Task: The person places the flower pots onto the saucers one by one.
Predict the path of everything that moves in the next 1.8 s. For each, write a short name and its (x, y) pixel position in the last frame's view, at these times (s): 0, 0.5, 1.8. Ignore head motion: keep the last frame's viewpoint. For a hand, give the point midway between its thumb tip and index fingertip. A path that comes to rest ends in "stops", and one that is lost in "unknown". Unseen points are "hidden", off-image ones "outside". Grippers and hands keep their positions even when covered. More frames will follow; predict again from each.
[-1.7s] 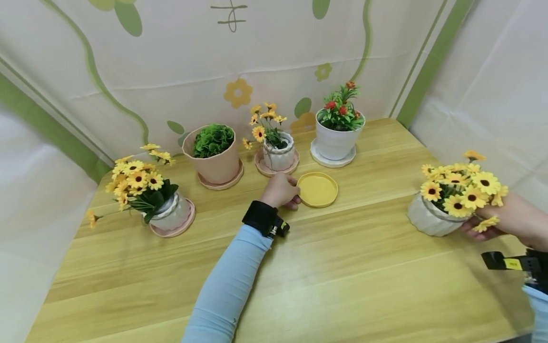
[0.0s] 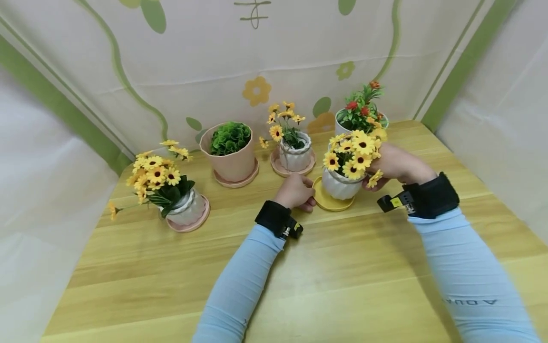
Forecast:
white ribbed pot of yellow daisies: (345, 173) (338, 180) (336, 179)

